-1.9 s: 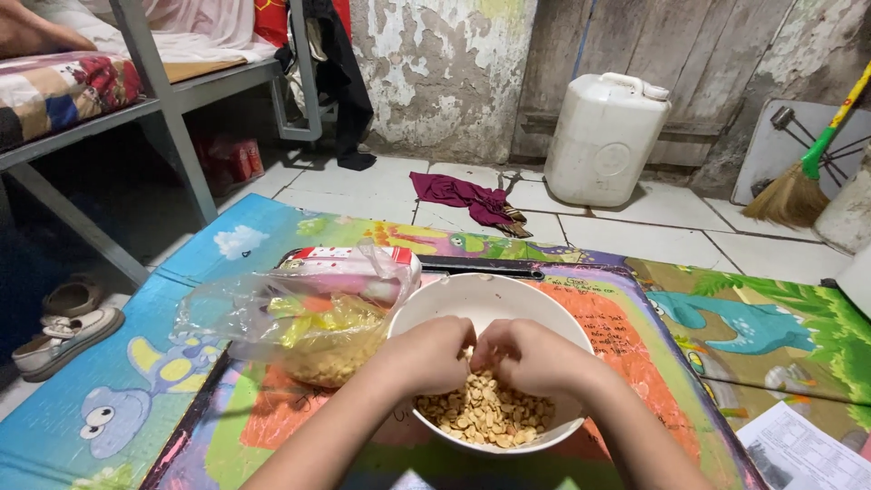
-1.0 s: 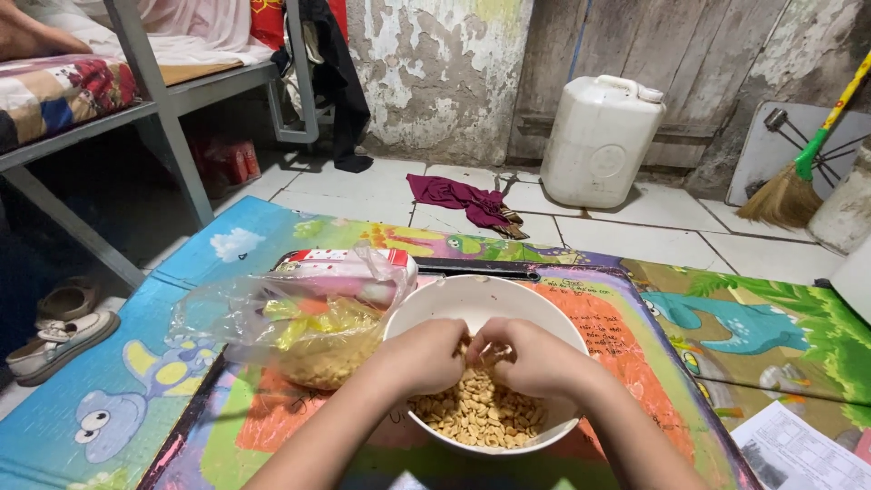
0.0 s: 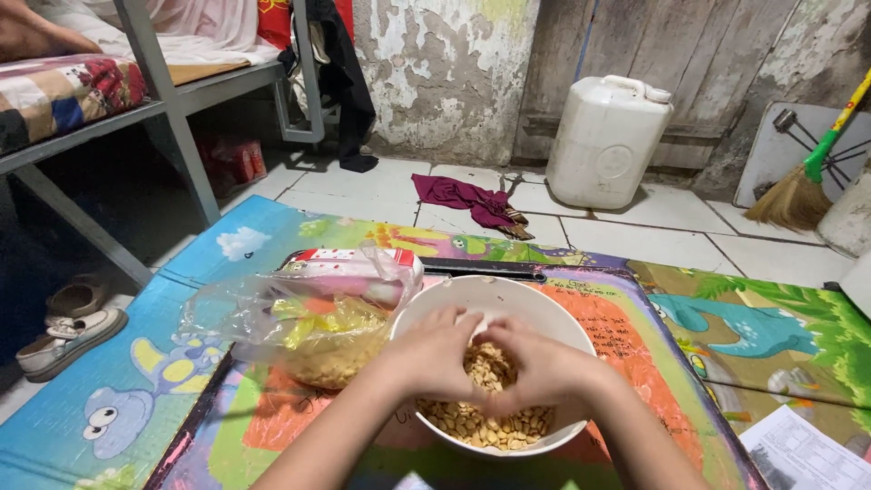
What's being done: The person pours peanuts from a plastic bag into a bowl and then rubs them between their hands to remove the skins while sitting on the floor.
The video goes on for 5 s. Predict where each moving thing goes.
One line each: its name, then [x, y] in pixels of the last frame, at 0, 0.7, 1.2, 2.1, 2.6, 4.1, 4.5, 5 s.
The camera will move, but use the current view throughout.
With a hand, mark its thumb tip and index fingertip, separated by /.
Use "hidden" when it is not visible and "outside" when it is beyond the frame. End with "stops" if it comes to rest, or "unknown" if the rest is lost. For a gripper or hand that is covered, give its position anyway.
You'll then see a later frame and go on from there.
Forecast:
left hand: [484, 410]/[480, 318] [461, 362]/[465, 356] [464, 431]/[459, 390] [469, 430]/[461, 392] [504, 393]/[478, 327] [453, 379]/[458, 368] [487, 423]/[480, 338] [453, 394]/[460, 370]
right hand: [494, 417]/[480, 339] [529, 367]/[490, 360] [503, 430]/[492, 390] [506, 430]/[481, 386] [477, 398]/[485, 341] [516, 382]/[485, 368] [494, 441]/[474, 360] [508, 394]/[484, 373]

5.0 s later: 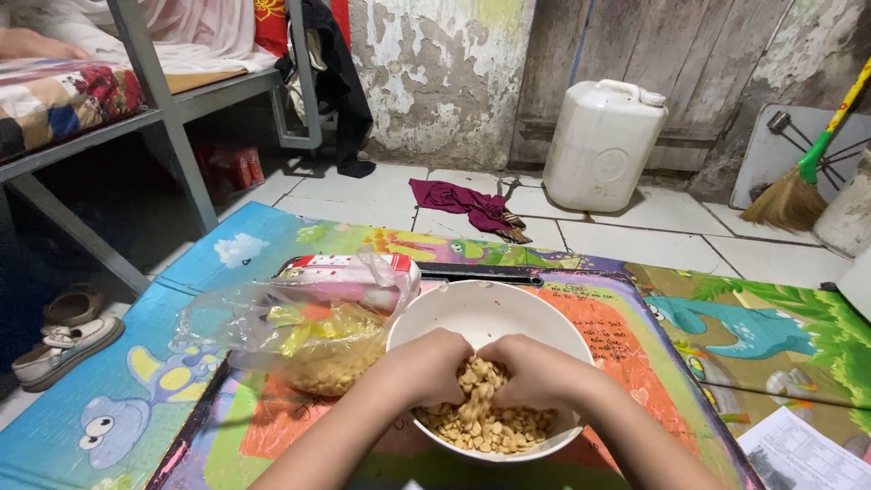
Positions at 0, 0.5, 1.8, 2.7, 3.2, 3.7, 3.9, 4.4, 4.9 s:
left hand: [449, 400]/[457, 377] [455, 355]/[469, 336] [469, 363]/[467, 344] [469, 445]/[450, 368] [462, 417]/[451, 388] [475, 454]/[463, 357] [471, 427]/[464, 385] [448, 386]/[457, 342] [457, 410]/[457, 379]
right hand: [505, 400]/[481, 379] [497, 351]/[476, 340] [508, 343]/[487, 338] [487, 413]/[472, 339] [508, 395]/[490, 371] [497, 451]/[479, 362] [502, 415]/[488, 374] [507, 388]/[485, 338] [507, 402]/[489, 375]

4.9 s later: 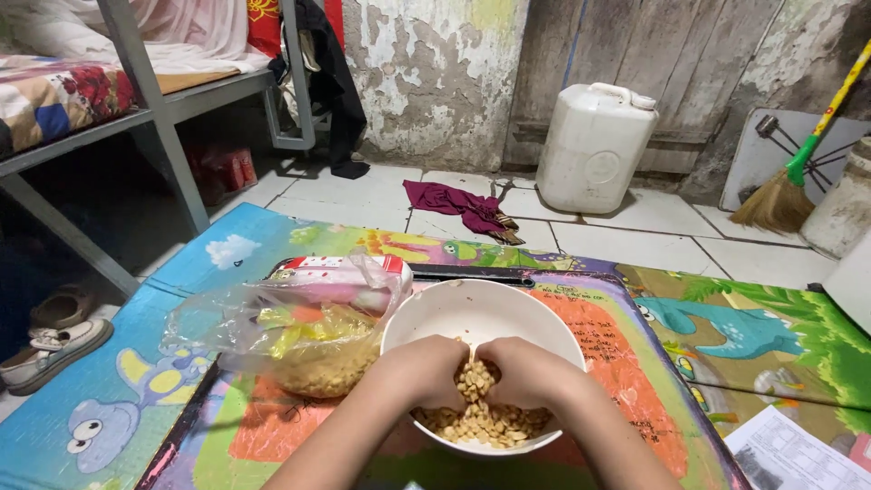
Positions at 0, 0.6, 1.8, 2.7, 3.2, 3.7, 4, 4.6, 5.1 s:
left hand: [452, 410]/[452, 379] [465, 451]/[457, 359] [441, 378]/[451, 378] [448, 381]/[455, 369] [458, 354]/[462, 345] [461, 418]/[451, 394] [442, 359]/[458, 355] [444, 406]/[454, 387] [476, 450]/[456, 367]
right hand: [501, 402]/[483, 375] [497, 452]/[467, 362] [499, 391]/[481, 375] [509, 381]/[479, 365] [490, 355]/[475, 346] [492, 416]/[495, 401] [519, 370]/[482, 367] [508, 403]/[476, 384] [488, 436]/[470, 355]

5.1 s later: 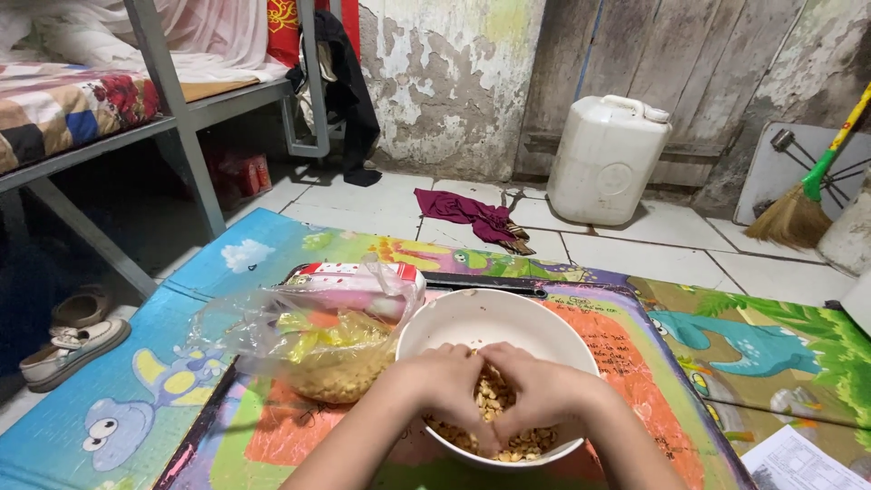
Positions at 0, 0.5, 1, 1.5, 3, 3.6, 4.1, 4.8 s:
left hand: [489, 457]/[468, 374] [453, 385]/[462, 382] [483, 463]/[473, 364] [459, 383]/[463, 381] [473, 455]/[465, 398] [489, 391]/[474, 350] [461, 426]/[464, 398] [443, 418]/[466, 376]
right hand: [500, 444]/[482, 363] [527, 396]/[496, 389] [491, 441]/[483, 377] [507, 390]/[497, 387] [497, 446]/[492, 404] [491, 394]/[484, 357] [505, 431]/[495, 400] [535, 421]/[499, 376]

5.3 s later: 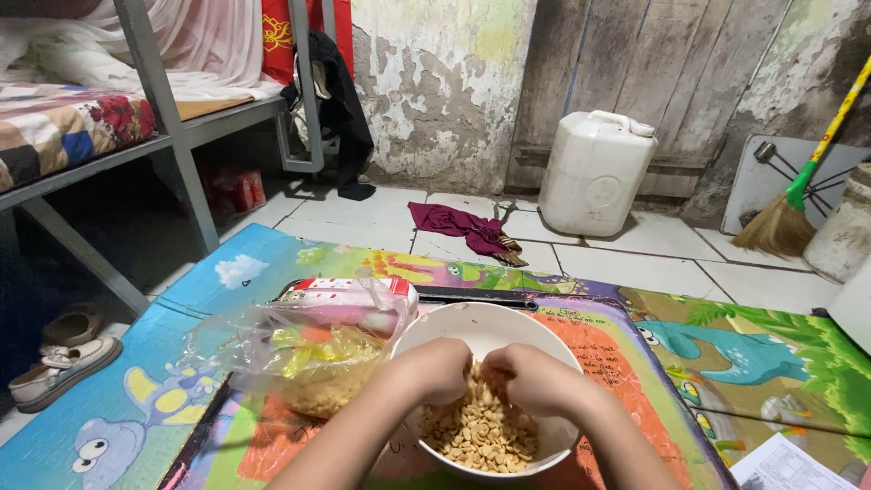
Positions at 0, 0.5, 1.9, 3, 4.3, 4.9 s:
left hand: [449, 386]/[456, 387] [467, 442]/[460, 377] [471, 461]/[464, 388] [464, 350]/[449, 363] [454, 371]/[462, 355] [453, 364]/[463, 348]
right hand: [513, 385]/[497, 395] [492, 443]/[484, 400] [494, 462]/[478, 388] [485, 350]/[490, 380] [496, 358]/[486, 349] [488, 362]/[479, 360]

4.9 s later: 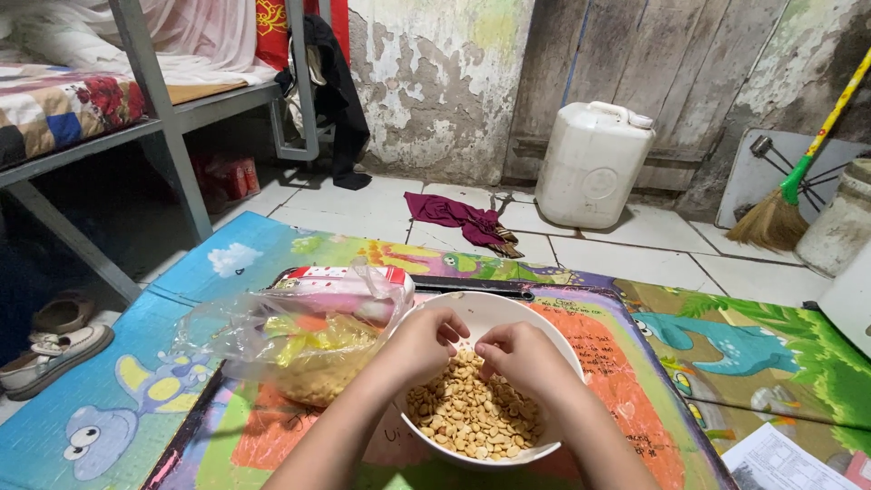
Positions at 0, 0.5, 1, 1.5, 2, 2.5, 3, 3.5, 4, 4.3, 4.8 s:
left hand: [451, 356]/[461, 340] [454, 341]/[464, 324] [452, 346]/[463, 328] [454, 352]/[458, 331] [457, 351]/[458, 340] [458, 355]/[458, 344] [461, 370]/[460, 352] [464, 364]/[465, 345] [455, 354]/[462, 346] [459, 356]/[463, 343] [459, 457]/[458, 358]
right hand: [486, 354]/[477, 352] [461, 357]/[464, 343] [467, 350]/[464, 343] [485, 337]/[486, 336] [488, 336]/[492, 356] [482, 350]/[483, 360] [484, 335]/[484, 358] [478, 359]/[481, 355] [481, 346]/[481, 356] [479, 355]/[486, 359] [515, 356]/[485, 342]

